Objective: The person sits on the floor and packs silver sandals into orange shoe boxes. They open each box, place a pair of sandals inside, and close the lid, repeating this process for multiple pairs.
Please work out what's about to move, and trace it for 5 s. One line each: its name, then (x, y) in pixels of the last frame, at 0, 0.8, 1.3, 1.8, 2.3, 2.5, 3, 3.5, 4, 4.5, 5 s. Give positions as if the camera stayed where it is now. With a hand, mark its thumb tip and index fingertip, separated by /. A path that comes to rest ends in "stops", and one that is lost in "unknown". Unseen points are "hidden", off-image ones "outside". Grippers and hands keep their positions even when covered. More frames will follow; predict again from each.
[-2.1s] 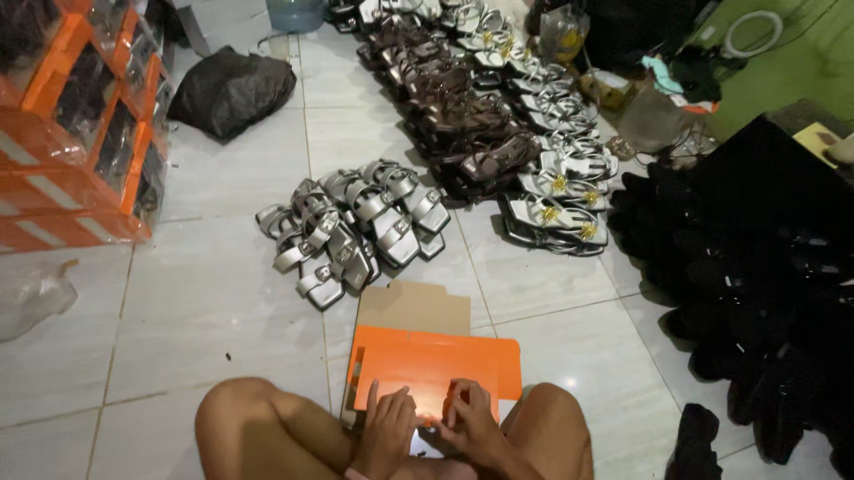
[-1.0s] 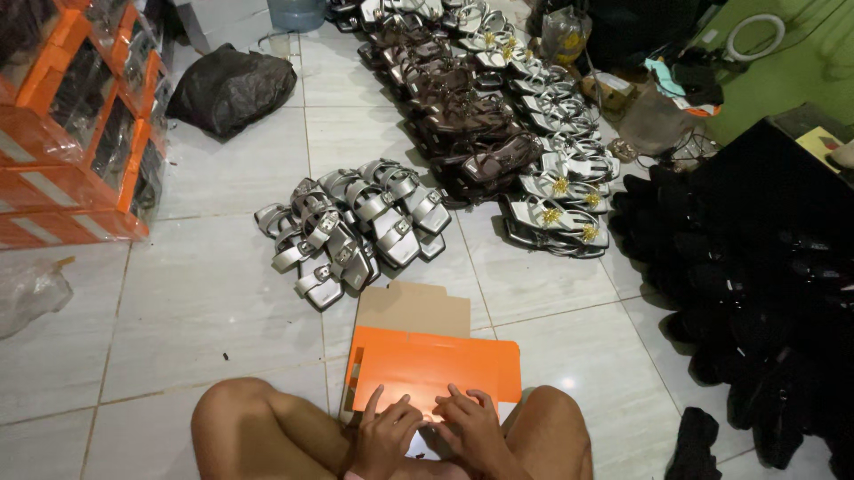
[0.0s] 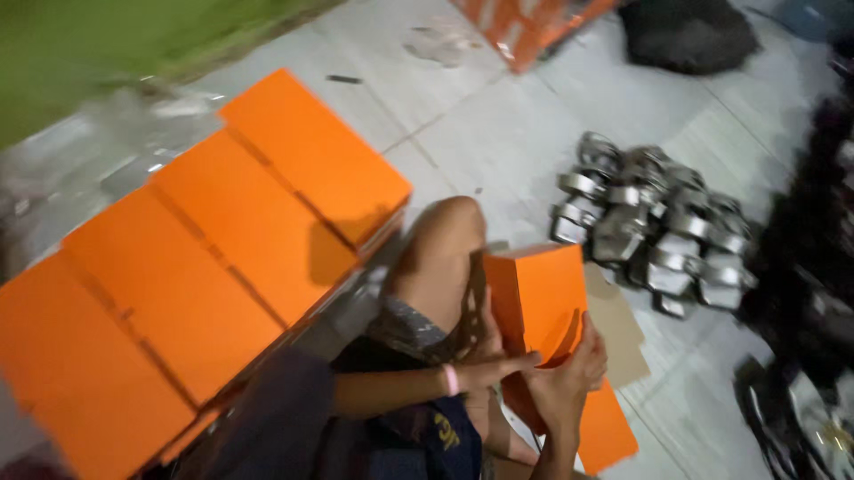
orange shoe box: (540, 313) (288, 133) (392, 180) stops
orange shoe box: (603, 427) (603, 427) (562, 368) (572, 387) (561, 395) (583, 396) (590, 397) (589, 391) (586, 385) (587, 385) (598, 377)
left hand: (534, 345)/(487, 277) (265, 129)/(192, 111) (507, 332)/(523, 348) (510, 350)/(537, 369) (532, 333)/(544, 302) (523, 341)/(557, 325) (542, 352)/(566, 349) (544, 371)/(559, 344) (557, 341)/(559, 322) (570, 306)/(559, 314) (597, 257)/(591, 261)
right hand: (525, 354)/(590, 319) (509, 390)/(516, 376) (496, 400)/(506, 389) (497, 418)/(536, 405) (545, 411)/(554, 430) (565, 393)/(599, 409) (607, 440)/(636, 456) (588, 437)/(603, 430) (597, 426)/(628, 432) (569, 459)/(581, 454) (568, 441)/(580, 434)

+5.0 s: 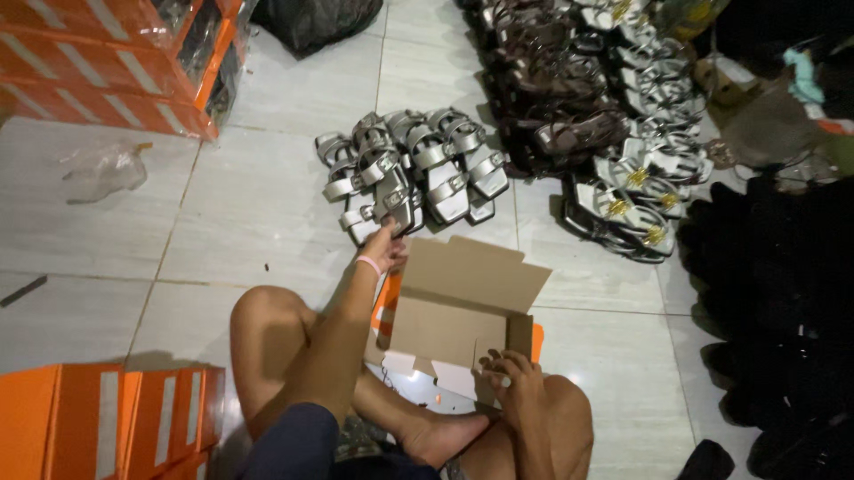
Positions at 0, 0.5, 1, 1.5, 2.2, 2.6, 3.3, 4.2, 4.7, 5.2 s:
silver buckle sandal: hidden (386, 177) (388, 300) (423, 372) (451, 325) (462, 331) (460, 330) (447, 347) stops
silver buckle sandal: (384, 171) (380, 159) (454, 338) (502, 412) (588, 430) (503, 395) (496, 387) (475, 329) (481, 327) (444, 320)
left hand: (396, 220)/(397, 224) (403, 210)/(378, 186) (461, 399)/(458, 353) (391, 369)/(396, 326) (411, 326)/(417, 297) (418, 330)/(424, 297) (421, 325)/(419, 325) (419, 335)/(427, 309) (419, 332)/(423, 313) (386, 338)/(397, 298)
right hand: (492, 376)/(494, 363) (488, 373)/(500, 349) (536, 391)/(522, 358) (546, 430)/(565, 397) (627, 474)/(627, 447) (577, 407)/(567, 387) (565, 398)/(556, 382) (509, 345)/(512, 322) (516, 341)/(517, 328) (501, 379)/(513, 327)

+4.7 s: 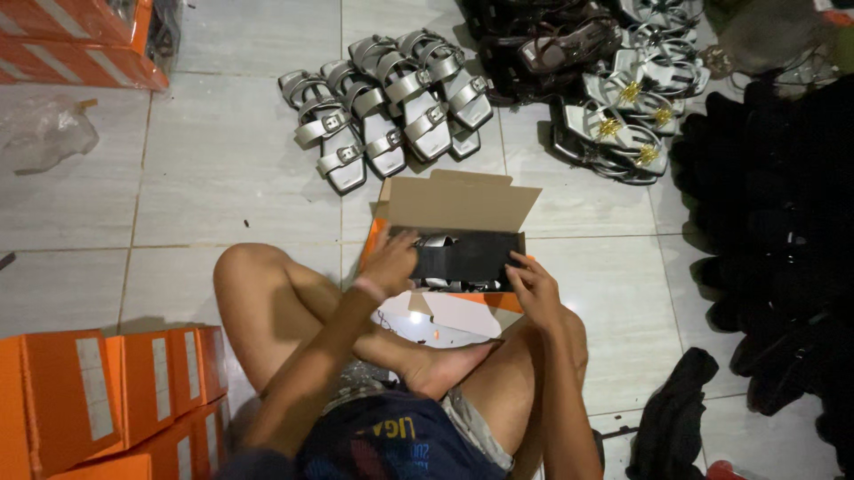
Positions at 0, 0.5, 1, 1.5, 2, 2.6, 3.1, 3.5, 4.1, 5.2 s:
orange shoe box: (456, 256) (445, 269) (437, 265) (434, 259) (429, 267) (442, 261) (447, 255) (446, 259) (443, 261) (412, 262)
silver buckle sandal: (464, 259) (420, 255) (420, 255) (420, 255) (420, 255) hidden hidden hidden hidden hidden
left hand: (410, 273)/(412, 254) (377, 282)/(383, 241) (395, 296)/(384, 242) (397, 282)/(384, 240) (396, 278)/(372, 237) (404, 295)/(412, 285) (396, 292)/(411, 283) (422, 304)/(423, 300) (427, 296)/(421, 285) (417, 295)/(420, 290)
right hand: (508, 272)/(508, 259) (494, 310)/(503, 258) (486, 304)/(496, 266) (448, 270)/(475, 227) (428, 247)/(429, 207) (465, 312)/(451, 281) (472, 325)/(450, 287) (444, 316)/(444, 306) (446, 301)/(452, 292) (425, 296)/(425, 239)

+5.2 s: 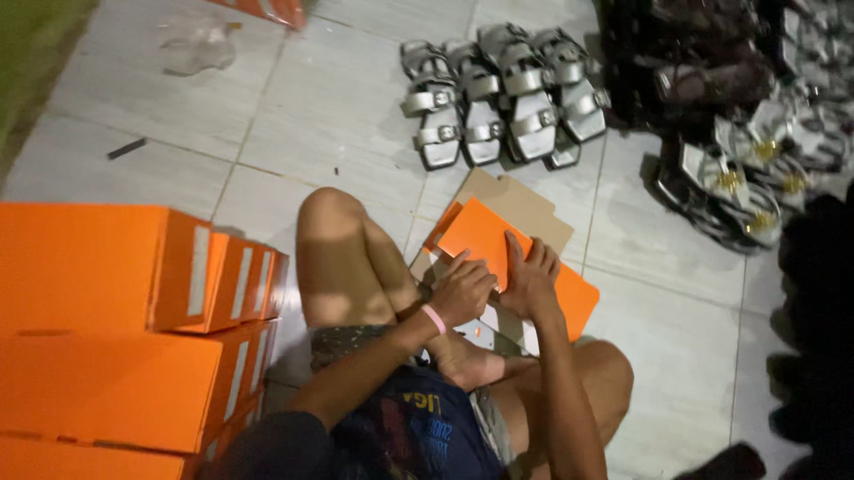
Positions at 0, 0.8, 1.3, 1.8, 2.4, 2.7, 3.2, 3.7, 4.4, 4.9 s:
orange shoe box: (494, 253) (10, 417) (70, 382) (51, 376) (94, 379) (94, 379) hidden hidden hidden hidden
orange shoe box: (571, 300) (571, 300) (571, 300) (571, 300) (492, 273) (511, 280) (531, 263) (509, 298) (533, 269) (523, 277)
left hand: (488, 287)/(491, 283) outside outside (39, 451)/(0, 441) (448, 287)/(426, 249) (467, 285)/(446, 233) (483, 275)/(501, 251) (464, 262)/(467, 234) (500, 257)/(509, 236) (507, 263)/(498, 248)
right hand: (492, 291)/(511, 236) (403, 299)/(405, 233) (176, 249)/(171, 201) (188, 256)/(188, 215) (445, 347)/(451, 332) (454, 349)/(458, 332) (482, 337)/(504, 303) (513, 314)/(529, 307) (589, 302)/(611, 293) (571, 300)/(589, 285)

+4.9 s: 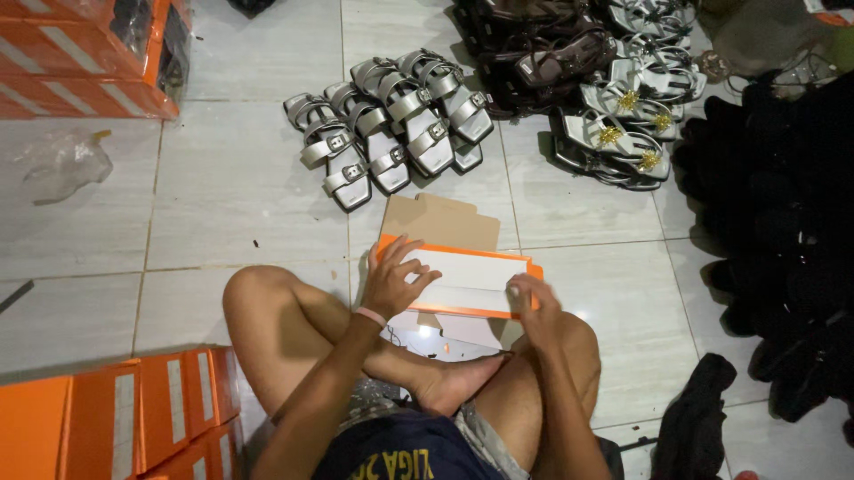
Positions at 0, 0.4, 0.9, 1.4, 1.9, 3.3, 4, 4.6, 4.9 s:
orange shoe box: (460, 281) (457, 277) (446, 270) stops
silver buckle sandal: hidden hidden hidden hidden hidden (456, 277) (426, 289) stops
silver buckle sandal: (416, 120) (416, 120) (416, 120) (416, 120) (414, 111) (581, 294) (498, 306) (452, 299) (454, 300)
left hand: (438, 275)/(425, 264) (433, 268)/(419, 253) (389, 220)/(391, 220) (364, 257)/(338, 242) (376, 250)/(342, 238) (418, 282)/(412, 261) (400, 296)/(406, 264) (401, 323)/(409, 301) (399, 309)/(409, 293)
right hand: (507, 287)/(518, 269) (494, 275)/(517, 249) (497, 309)/(501, 290) (502, 214)/(521, 196) (429, 148)/(434, 152) (647, 317)/(628, 303) (558, 334)/(555, 323) (495, 325)/(487, 300) (495, 319)/(485, 300)

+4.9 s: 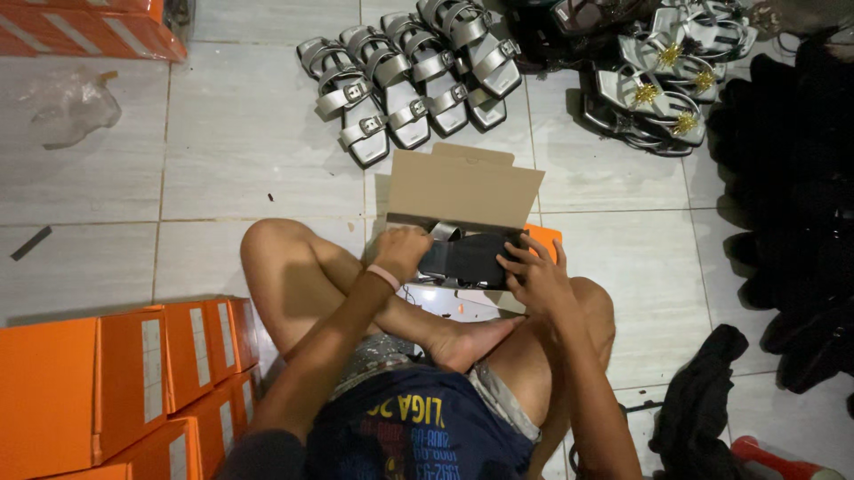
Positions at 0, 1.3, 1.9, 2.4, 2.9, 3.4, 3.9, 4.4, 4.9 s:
orange shoe box: (456, 245) (453, 254) (449, 255) (451, 254) (461, 243) (459, 246) (456, 252) (445, 245) (434, 241)
silver buckle sandal: (467, 256) (447, 257) (447, 257) (447, 257) hidden hidden hidden hidden hidden
left hand: (411, 263)/(422, 247) (412, 275)/(397, 227) (414, 279)/(393, 230) (415, 270)/(381, 218) (422, 285)/(428, 272) (426, 291)/(432, 280) (438, 291)/(435, 282) (433, 293)/(436, 282) (440, 289)/(445, 279)
right hand: (509, 277)/(499, 258) (496, 276)/(508, 237) (437, 178)/(464, 110) (461, 238)/(450, 201) (477, 293)/(463, 262) (475, 305)/(456, 281) (454, 302)/(466, 296) (454, 290)/(452, 275) (451, 281)/(453, 248)

